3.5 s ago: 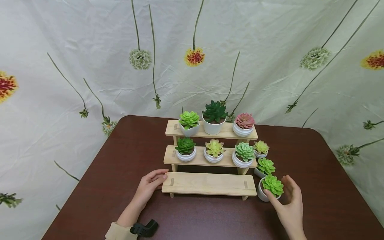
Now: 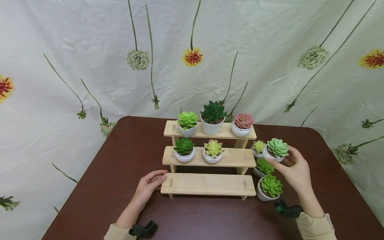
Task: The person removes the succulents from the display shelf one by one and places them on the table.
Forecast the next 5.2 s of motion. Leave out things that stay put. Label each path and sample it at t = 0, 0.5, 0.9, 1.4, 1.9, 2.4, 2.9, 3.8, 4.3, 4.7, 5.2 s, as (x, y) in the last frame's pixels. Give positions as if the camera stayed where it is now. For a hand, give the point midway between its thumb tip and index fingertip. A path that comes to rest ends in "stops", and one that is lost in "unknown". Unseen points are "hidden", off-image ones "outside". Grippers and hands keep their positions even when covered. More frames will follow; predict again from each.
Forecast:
mint-green succulent in white ribbed pot: (275, 151) (286, 148) (290, 147) (288, 147) (285, 150) (282, 152) stops
right hand: (269, 153) (278, 150) (283, 149) (280, 148) (277, 151) (274, 152) (273, 151) (281, 141) (277, 135) (270, 134) (257, 138)

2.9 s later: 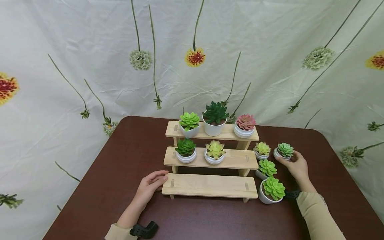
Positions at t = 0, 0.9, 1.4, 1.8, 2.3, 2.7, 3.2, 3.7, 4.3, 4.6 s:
right hand: (276, 153) (284, 143) (280, 136) (273, 136) (260, 140) (247, 144) (226, 151) (215, 153) (210, 153) (209, 153)

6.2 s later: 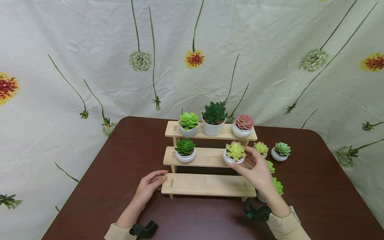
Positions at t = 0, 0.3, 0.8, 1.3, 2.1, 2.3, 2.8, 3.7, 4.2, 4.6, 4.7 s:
yellow-green succulent in wide white ribbed pot: (235, 153) (242, 153) (256, 153) (269, 154) (284, 159) (286, 160) (287, 164) (285, 170) stops
right hand: (229, 155) (237, 155) (252, 154) (264, 155) (279, 161) (281, 162) (282, 166) (280, 172) (283, 166) (288, 159) (289, 157)

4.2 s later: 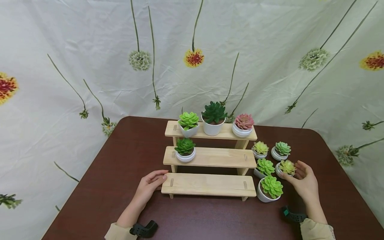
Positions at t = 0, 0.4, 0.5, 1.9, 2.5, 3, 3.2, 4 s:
right hand: (283, 166) (289, 159) (289, 157) (246, 140) (221, 143) (205, 146) (199, 148) (185, 150)

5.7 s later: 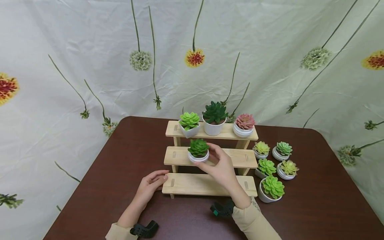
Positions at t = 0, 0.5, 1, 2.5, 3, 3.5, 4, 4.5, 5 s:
dark green succulent in white ribbed pot: (198, 151) (210, 153) (222, 155) (255, 165) (269, 168) (285, 172) (297, 179) (301, 186) (299, 189)
right hand: (192, 153) (204, 155) (216, 157) (249, 166) (262, 170) (278, 174) (289, 181) (292, 186) (291, 190)

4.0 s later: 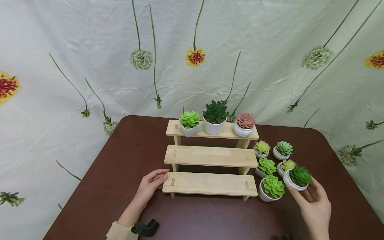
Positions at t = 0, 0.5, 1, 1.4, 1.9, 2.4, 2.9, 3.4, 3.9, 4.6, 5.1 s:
dark green succulent in white ribbed pot: (298, 179) (301, 186) (300, 189) (296, 191) stops
right hand: (290, 180) (293, 185) (292, 190) (288, 192) (287, 193) (287, 189) (291, 181) (290, 169) (277, 156) (254, 140) (245, 132)

